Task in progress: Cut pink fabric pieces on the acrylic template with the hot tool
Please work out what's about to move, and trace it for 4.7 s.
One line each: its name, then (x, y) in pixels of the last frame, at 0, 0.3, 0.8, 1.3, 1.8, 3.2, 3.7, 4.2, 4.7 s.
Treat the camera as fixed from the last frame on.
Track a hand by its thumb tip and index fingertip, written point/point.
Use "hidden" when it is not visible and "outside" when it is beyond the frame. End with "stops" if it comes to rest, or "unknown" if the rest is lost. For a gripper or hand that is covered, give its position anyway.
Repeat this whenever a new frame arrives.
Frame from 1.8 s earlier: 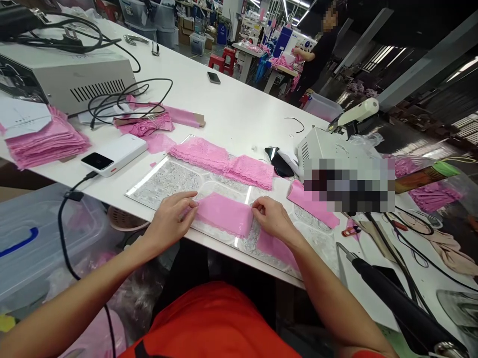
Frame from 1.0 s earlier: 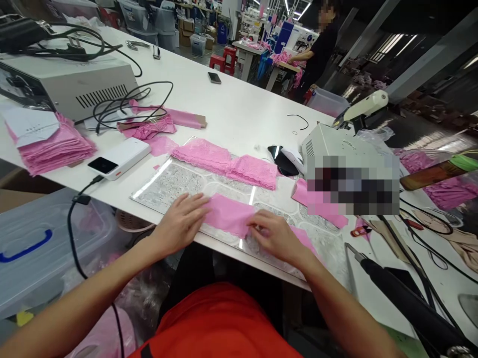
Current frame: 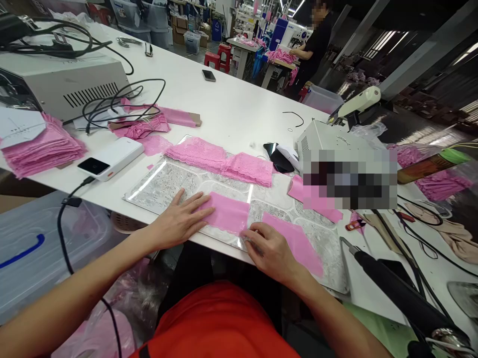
pink fabric piece: (296, 243) (296, 243) (296, 243) (322, 243) (320, 243) (313, 240) stops
left hand: (204, 222)/(216, 210) (202, 222)/(215, 212) (214, 226)/(227, 218) (272, 237)/(280, 230) (273, 238)/(277, 227) stops
right hand: (249, 240)/(242, 237) (250, 241)/(241, 238) (284, 238)/(274, 232) (329, 255)/(325, 255) (309, 236)/(307, 238) (322, 242)/(321, 243) (334, 266)/(325, 259) (334, 272)/(325, 260) (332, 273)/(326, 260)

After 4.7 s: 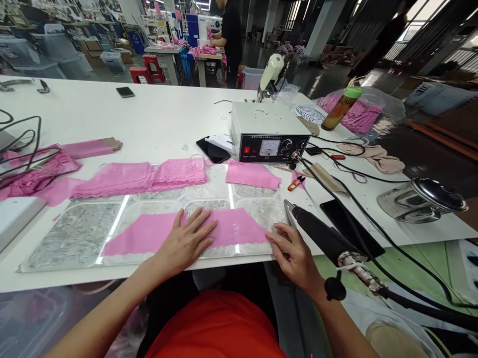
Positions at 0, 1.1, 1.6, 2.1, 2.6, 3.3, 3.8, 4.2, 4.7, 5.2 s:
black-handled hot cutting tool: (323, 236) (323, 236) (323, 236) (323, 236) (344, 236) (382, 236) (358, 229) (358, 228) (353, 219) (299, 190)
left hand: (210, 238)/(217, 223) (202, 229)/(211, 216) (204, 241)/(214, 228) (203, 240)/(214, 225) (253, 254)/(261, 238) (258, 265)/(269, 250) (258, 267)/(268, 251) (257, 268)/(269, 252) (251, 263)/(259, 244) (230, 231)/(241, 221)

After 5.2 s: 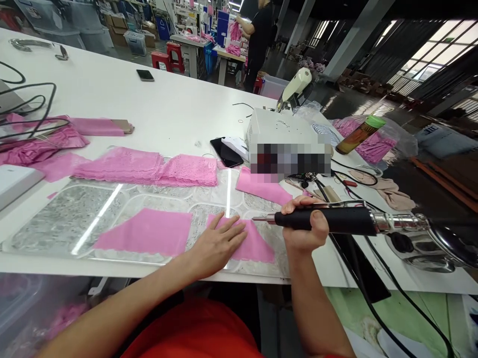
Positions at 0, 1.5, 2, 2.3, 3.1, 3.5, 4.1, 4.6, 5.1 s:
black-handled hot cutting tool: (329, 219) (325, 218) (338, 222) (327, 226) (254, 252) (248, 253) (240, 267) (215, 267) (206, 270)
left hand: (235, 242)/(247, 233) (239, 242)/(246, 233) (228, 235)/(237, 225) (191, 244)/(203, 236) (185, 257)/(209, 249) (186, 257)/(208, 249) (147, 259)/(168, 251) (153, 271)/(169, 257) (153, 270)/(166, 258)
right hand: (315, 212)/(304, 205) (310, 213)/(301, 208) (323, 215)/(311, 208) (315, 217)/(302, 209) (254, 249)/(241, 236) (250, 250)/(237, 240) (246, 261)/(231, 243) (224, 267)/(211, 246) (218, 267)/(204, 247)

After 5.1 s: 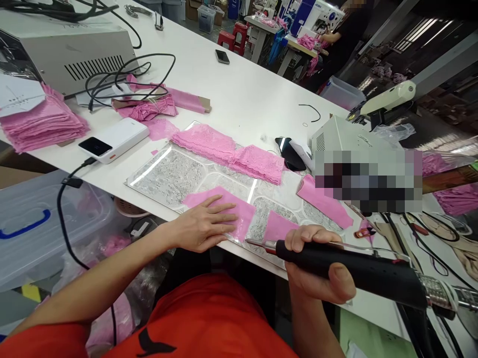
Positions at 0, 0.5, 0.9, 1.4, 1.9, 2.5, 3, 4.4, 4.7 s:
black-handled hot cutting tool: (351, 266) (343, 265) (340, 261) (335, 245) (258, 204) (233, 196) (229, 194) (269, 180) (280, 182)
left hand: (228, 238)/(236, 232) (226, 238)/(236, 232) (226, 239)/(236, 232) (174, 197)/(197, 199) (166, 202)/(194, 203) (166, 199)/(191, 199) stops
right hand: (335, 265)/(316, 241) (328, 262)/(310, 240) (320, 257)/(307, 243) (317, 237)/(308, 217) (239, 199)/(237, 184) (215, 193)/(214, 180) (212, 194)/(209, 181) (248, 175)/(248, 167) (265, 175)/(266, 170)

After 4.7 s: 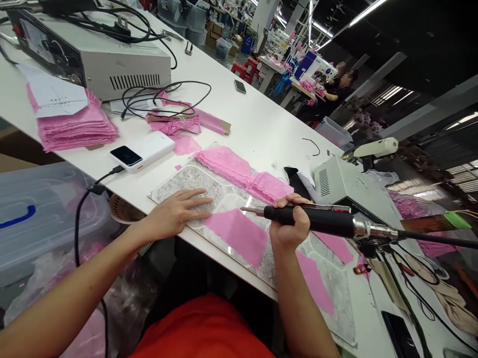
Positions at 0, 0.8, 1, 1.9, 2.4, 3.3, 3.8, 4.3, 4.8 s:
black-handled hot cutting tool: (311, 218) (305, 216) (304, 215) (297, 216) (295, 219) (333, 232) (323, 229) (337, 235) (333, 233)
right hand: (296, 208)/(296, 203) (287, 206)/(288, 202) (286, 206)/(287, 202) (280, 209)/(280, 205) (277, 211)/(277, 205) (315, 221)/(314, 216) (304, 219)/(304, 214) (315, 224)/(314, 220) (312, 223)/(312, 219)

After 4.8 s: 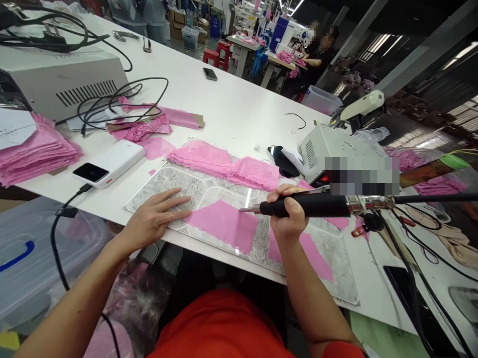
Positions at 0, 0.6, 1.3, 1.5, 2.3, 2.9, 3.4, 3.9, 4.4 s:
black-handled hot cutting tool: (307, 206) (335, 218) (344, 219) (342, 217) (345, 225) (347, 227) (343, 229) (390, 227) (368, 222)
left hand: (167, 214)/(191, 215) (195, 221)/(215, 216) (250, 247)/(258, 237) (247, 253)/(257, 244) (239, 263)/(258, 255) (239, 264)/(258, 259) (240, 263)/(259, 260) (259, 270)/(276, 264) (269, 268)/(282, 259)
right hand: (286, 200)/(286, 197) (317, 213)/(314, 206) (321, 212)/(321, 204) (320, 212)/(320, 204) (319, 220)/(318, 213) (322, 227)/(318, 219) (319, 229)/(312, 222) (360, 220)/(356, 213) (344, 214)/(343, 209)

